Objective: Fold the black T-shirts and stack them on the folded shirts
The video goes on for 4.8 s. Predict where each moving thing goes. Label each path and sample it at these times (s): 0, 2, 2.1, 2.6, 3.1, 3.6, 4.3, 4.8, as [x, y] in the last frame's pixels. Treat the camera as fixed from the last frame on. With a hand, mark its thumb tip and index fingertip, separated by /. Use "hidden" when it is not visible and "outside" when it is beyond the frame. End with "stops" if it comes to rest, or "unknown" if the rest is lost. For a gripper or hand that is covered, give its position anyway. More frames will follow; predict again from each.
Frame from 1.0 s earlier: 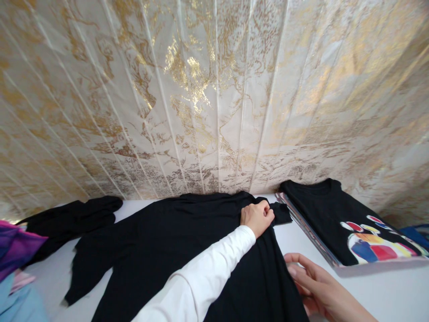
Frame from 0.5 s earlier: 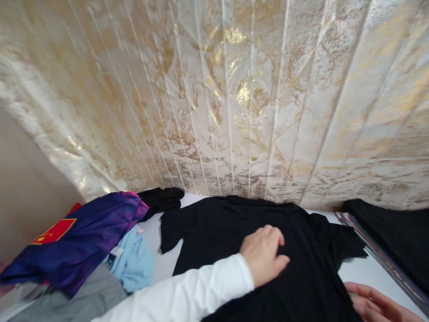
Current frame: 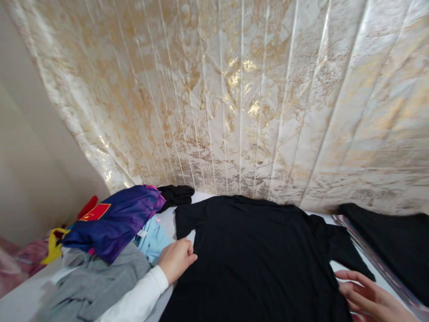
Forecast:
plain black T-shirt: [258, 264] [253, 271] [253, 271] [247, 261] [251, 262] [249, 256] stops
left hand: [192, 256]/[190, 258] [180, 270]/[193, 260] [215, 270]/[229, 265] outside/[342, 312] outside outside outside outside/[354, 319]
right hand: [336, 284]/[333, 278] outside/[351, 317] [356, 289]/[341, 279] [320, 244]/[315, 231] unknown

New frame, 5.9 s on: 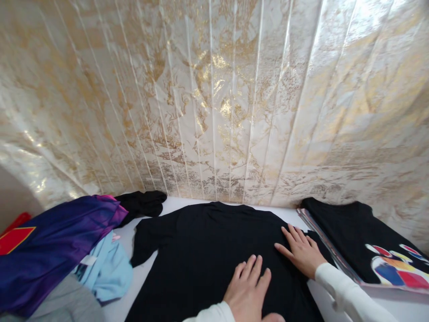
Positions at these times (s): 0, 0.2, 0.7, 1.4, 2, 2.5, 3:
left hand: [282, 314]/[270, 265] [231, 230]/[231, 219] [217, 221]/[211, 205] [227, 232]/[216, 207] [194, 206]/[200, 201] [212, 215]/[209, 203] [201, 219]/[199, 207]
right hand: [275, 243]/[280, 227] [261, 228]/[259, 216] [255, 225]/[257, 211] [241, 221]/[242, 208] [249, 221]/[248, 209] [252, 225]/[253, 212] unknown

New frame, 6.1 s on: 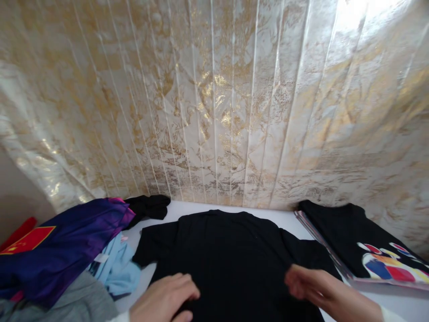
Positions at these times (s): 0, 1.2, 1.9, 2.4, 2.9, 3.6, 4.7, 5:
plain black T-shirt: [231, 268] [229, 260] [227, 264] [227, 264] [228, 262] stops

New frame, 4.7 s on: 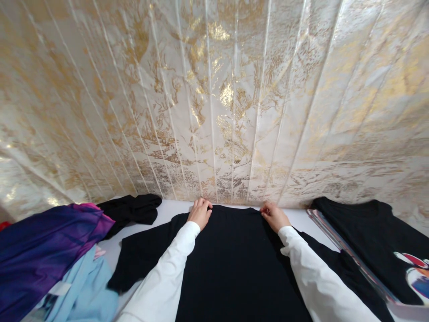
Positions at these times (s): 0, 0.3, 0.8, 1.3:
left hand: [213, 209]/[211, 204] [238, 214]/[236, 208] [277, 236]/[269, 217] [276, 235]/[268, 215]
right hand: [264, 213]/[261, 212] [286, 215]/[280, 210] [300, 223]/[302, 228] [307, 229]/[310, 233]

